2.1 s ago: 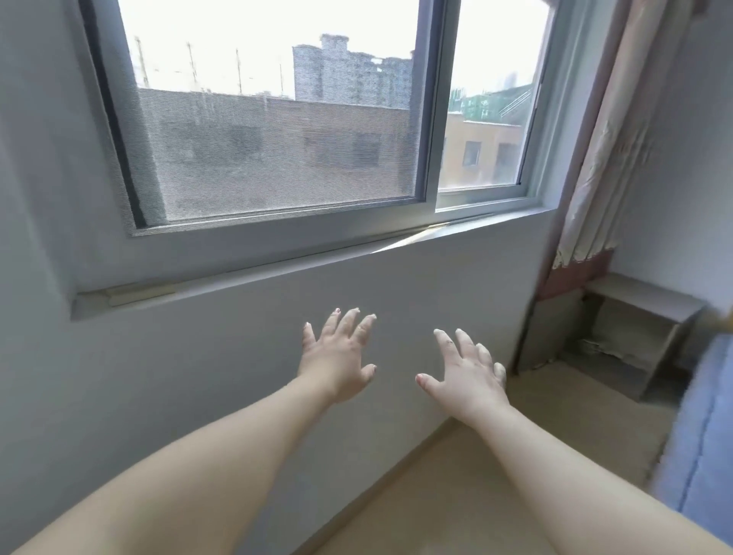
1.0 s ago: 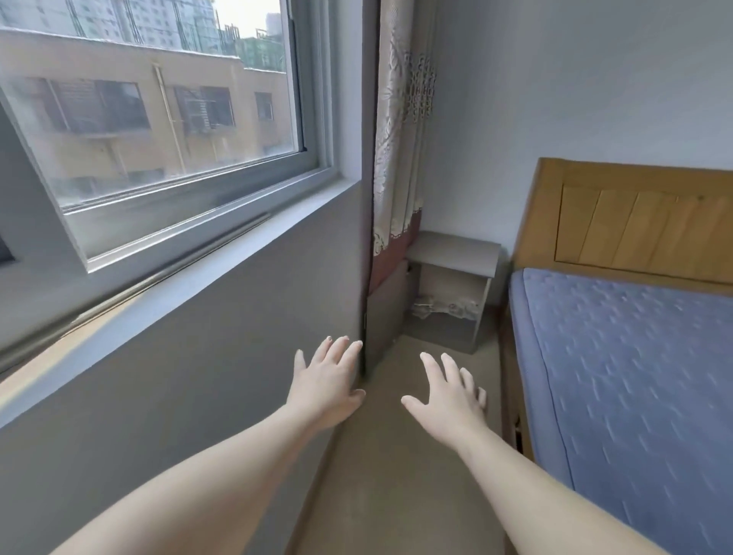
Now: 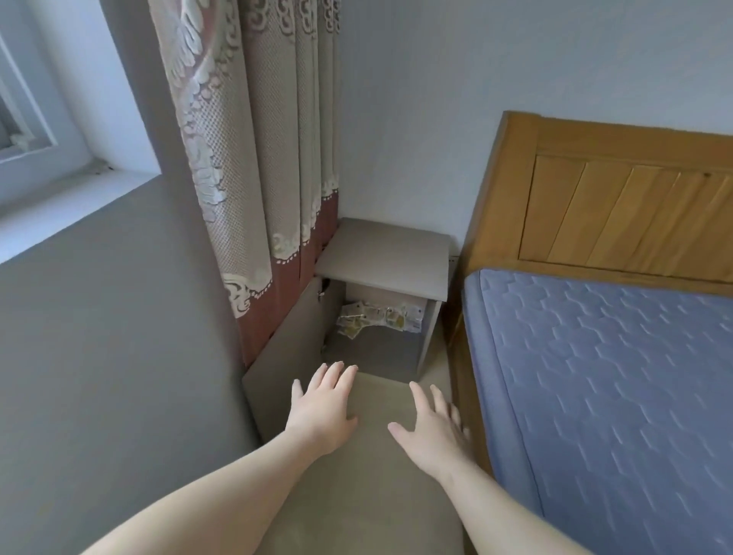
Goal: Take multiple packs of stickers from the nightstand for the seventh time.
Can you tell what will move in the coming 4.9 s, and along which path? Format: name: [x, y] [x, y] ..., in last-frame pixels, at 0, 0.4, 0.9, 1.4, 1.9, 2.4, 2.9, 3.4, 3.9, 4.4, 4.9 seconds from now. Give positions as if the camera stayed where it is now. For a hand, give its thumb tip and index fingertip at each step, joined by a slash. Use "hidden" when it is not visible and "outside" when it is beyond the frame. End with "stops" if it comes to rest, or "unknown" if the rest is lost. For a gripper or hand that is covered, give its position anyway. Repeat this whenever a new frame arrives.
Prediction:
bunch of yellow and white sticker packs: hidden hidden hidden [397, 322] [397, 322] [397, 322] [399, 322] [382, 329] [365, 341] stops
left hand: [357, 409]/[352, 359] [363, 340]/[355, 312] [351, 315]/[345, 301] [343, 364]/[336, 350] [349, 356]/[343, 344] [356, 353]/[350, 343] stops
right hand: [391, 415]/[413, 375] [385, 344]/[397, 324] [367, 312]/[378, 305] [364, 365]/[367, 355] [359, 351]/[361, 340] [374, 349]/[377, 340] [375, 338]/[387, 323] [363, 344]/[368, 334] [358, 345]/[362, 334] [382, 330]/[390, 320] [395, 332]/[406, 322]

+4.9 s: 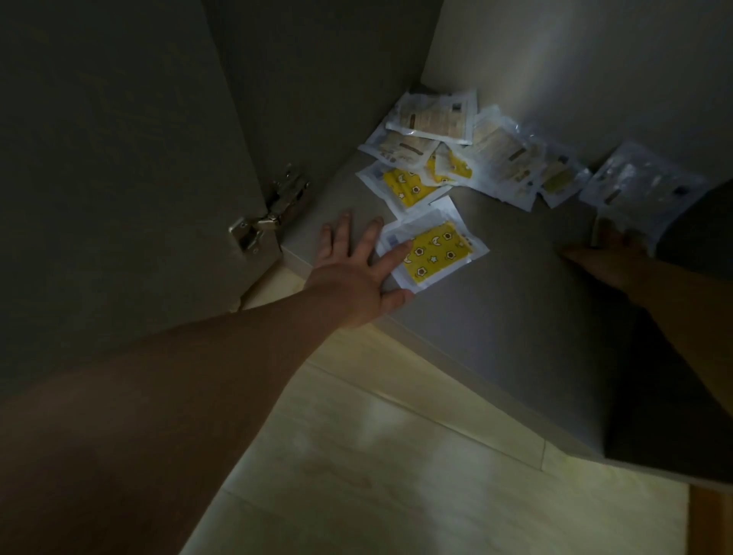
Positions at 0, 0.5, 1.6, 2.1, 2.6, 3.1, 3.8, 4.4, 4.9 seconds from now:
bunch of yellow and white sticker packs: [433, 248] [431, 249] [458, 252] [438, 284] [420, 287] [403, 277] [360, 287] [351, 283] [347, 280]
left hand: [410, 287]/[408, 231] [409, 287]/[406, 234] [416, 298]/[412, 208] [417, 313]/[402, 240] [407, 319]/[389, 259] [378, 284]/[384, 259] [351, 285]/[327, 263] [322, 283]/[323, 269] [312, 278]/[312, 265]
right hand: [554, 240]/[604, 218] [497, 211]/[530, 185] [418, 262]/[446, 215] [411, 319]/[418, 270] [421, 305]/[453, 267] [391, 305]/[416, 261] [373, 251]/[389, 219] [395, 269]/[413, 244] [391, 267]/[400, 242]

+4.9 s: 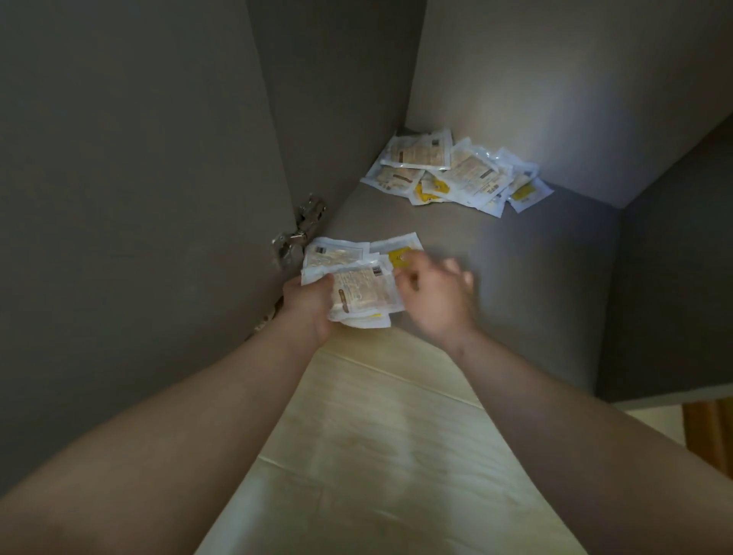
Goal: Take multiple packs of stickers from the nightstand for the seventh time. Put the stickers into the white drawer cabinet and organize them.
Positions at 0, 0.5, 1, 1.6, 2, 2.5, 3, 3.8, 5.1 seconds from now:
bunch of yellow and white sticker packs: [361, 283] [357, 279] [350, 308] [312, 458] hidden hidden hidden hidden hidden
left hand: [332, 281]/[332, 273] [351, 285]/[346, 271] [336, 312]/[345, 298] [289, 490]/[301, 443] unknown
right hand: [395, 262]/[400, 245] [410, 286]/[414, 285] [377, 311]/[404, 313] [347, 459]/[367, 468] unknown

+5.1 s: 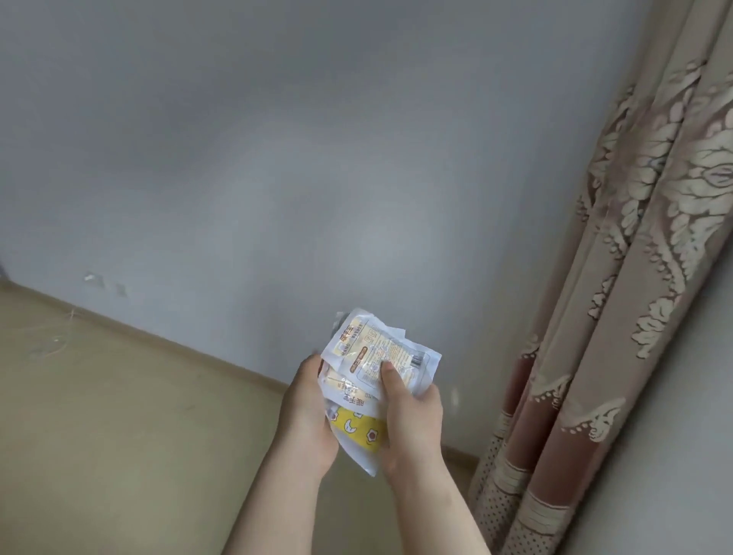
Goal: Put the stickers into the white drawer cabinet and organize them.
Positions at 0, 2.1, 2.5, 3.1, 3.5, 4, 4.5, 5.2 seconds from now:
bunch of yellow and white sticker packs: [373, 372] [11, 192] outside outside outside outside outside hidden
left hand: [338, 352]/[364, 350] [1, 191]/[8, 190] outside outside outside outside outside unknown

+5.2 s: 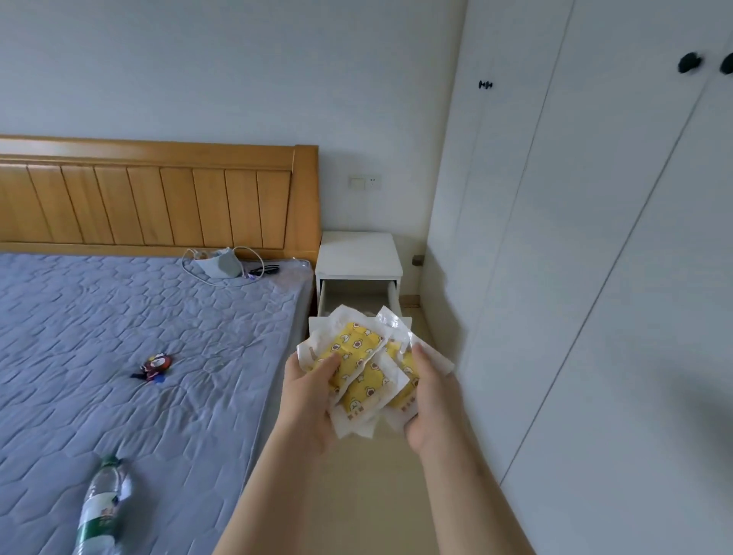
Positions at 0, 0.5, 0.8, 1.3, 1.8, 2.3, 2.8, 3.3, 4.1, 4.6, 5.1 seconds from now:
bunch of yellow and white sticker packs: [366, 368] [378, 279] [360, 251] [353, 246] [362, 270] [368, 301] [376, 309] [373, 304] [367, 308] [376, 308] [378, 316]
left hand: [342, 352]/[330, 342] [358, 270]/[348, 269] [347, 241]/[337, 243] [343, 240]/[343, 239] [345, 269]/[347, 268] [346, 299]/[347, 296] [359, 310]/[360, 311] [364, 305]/[364, 304] [356, 304]/[355, 304] [365, 303]/[361, 303] [366, 312]/[372, 309]
right hand: [402, 345]/[391, 345] [402, 270]/[402, 269] [381, 249]/[378, 252] [356, 251]/[355, 251] [368, 269]/[368, 270] [379, 300]/[381, 300] [378, 302]/[382, 298] [379, 300]/[373, 299] [379, 306]/[377, 300] [384, 312]/[384, 307] [383, 319]/[386, 321]

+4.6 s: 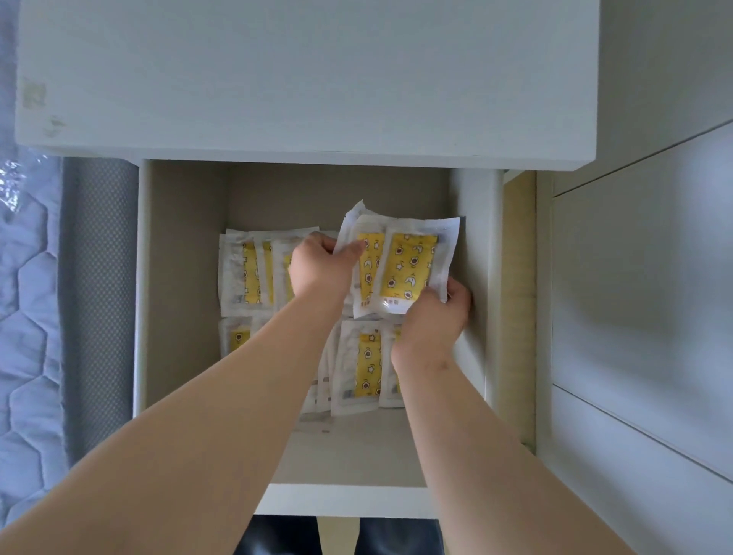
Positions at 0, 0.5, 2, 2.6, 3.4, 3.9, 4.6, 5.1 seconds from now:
bunch of yellow and white sticker packs: [396, 263] [404, 271] [380, 258] [361, 269] [349, 275] [352, 275] [352, 275] hidden
left hand: [359, 235]/[341, 250] [362, 261]/[383, 253] [368, 270]/[361, 204] [320, 295]/[324, 222] [319, 276]/[316, 222] [292, 255]/[283, 208] unknown
right hand: [426, 295]/[430, 272] [417, 297]/[426, 283] [387, 266]/[384, 209] [366, 267]/[371, 218] [327, 255]/[334, 209] [316, 244]/[339, 215] unknown

